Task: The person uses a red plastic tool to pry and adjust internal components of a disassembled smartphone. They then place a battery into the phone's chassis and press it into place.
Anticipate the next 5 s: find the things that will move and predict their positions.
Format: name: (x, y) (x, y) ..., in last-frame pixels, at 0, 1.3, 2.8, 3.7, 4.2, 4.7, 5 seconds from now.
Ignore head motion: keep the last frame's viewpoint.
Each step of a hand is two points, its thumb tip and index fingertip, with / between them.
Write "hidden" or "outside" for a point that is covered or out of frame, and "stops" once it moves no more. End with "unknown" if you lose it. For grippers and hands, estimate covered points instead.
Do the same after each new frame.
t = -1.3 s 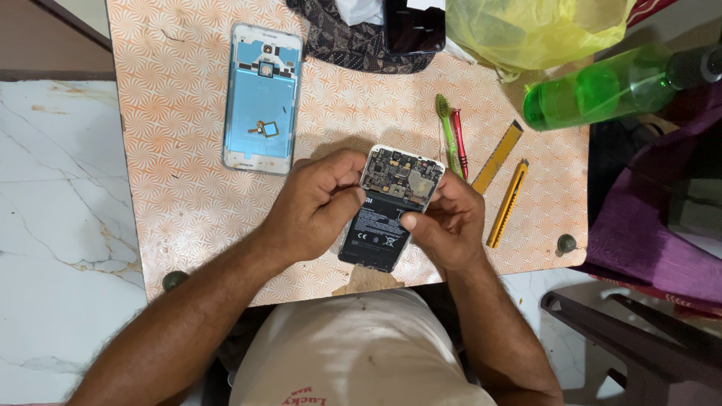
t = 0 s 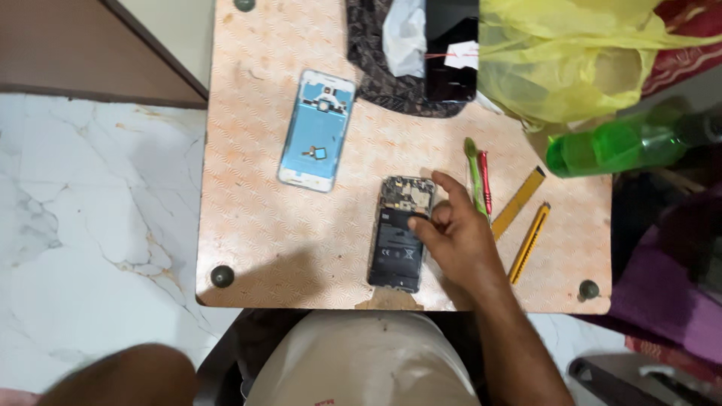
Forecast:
small blue fingerprint sensor with flex cable: (318, 153) (318, 153) (313, 155) (396, 199) (398, 196) (399, 199) (395, 201)
left hand: (328, 269)/(321, 268) (310, 164)/(303, 153) (281, 157)/(278, 135) (392, 210)/(387, 211) (390, 201)/(392, 202) (392, 203)/(393, 198) (383, 205)/(377, 208)
right hand: (413, 224)/(433, 175) (425, 199)/(440, 175) (315, 167)/(312, 151) (408, 202)/(408, 183) (411, 206)/(407, 195) (406, 203)/(403, 196) (399, 211)/(398, 199)

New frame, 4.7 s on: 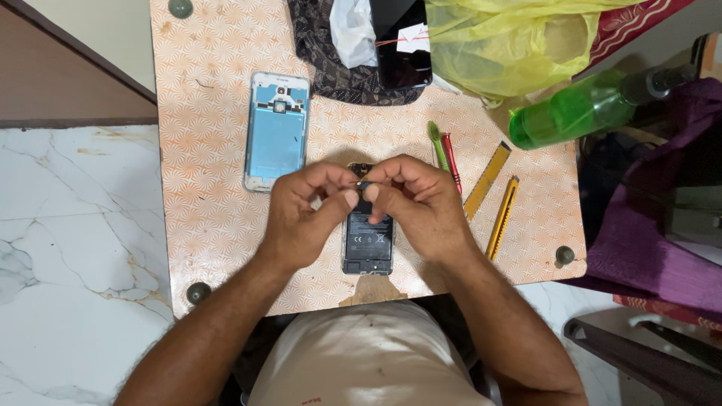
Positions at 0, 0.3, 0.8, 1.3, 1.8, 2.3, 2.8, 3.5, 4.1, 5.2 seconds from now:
small blue fingerprint sensor with flex cable: (362, 188) (358, 191) (358, 191) (356, 191) (358, 192) (362, 194) (364, 196) (364, 197) (363, 196) (397, 219)
left hand: (355, 193)/(355, 188) (347, 196)/(341, 201) (347, 193)/(345, 197) (348, 194)/(340, 199) (348, 192)/(343, 196) (350, 197)/(346, 199) (355, 198)/(349, 202) (353, 197)/(348, 201) (354, 196)/(347, 200) (354, 292)/(345, 220)
right hand: (370, 191)/(367, 184) (364, 200)/(361, 189) (365, 201)/(366, 186) (361, 198)/(363, 195) (361, 205)/(361, 201) (360, 201)/(361, 203) (363, 204)/(364, 205) (378, 202)/(366, 201) (376, 201)/(367, 203) (400, 225)/(402, 224)

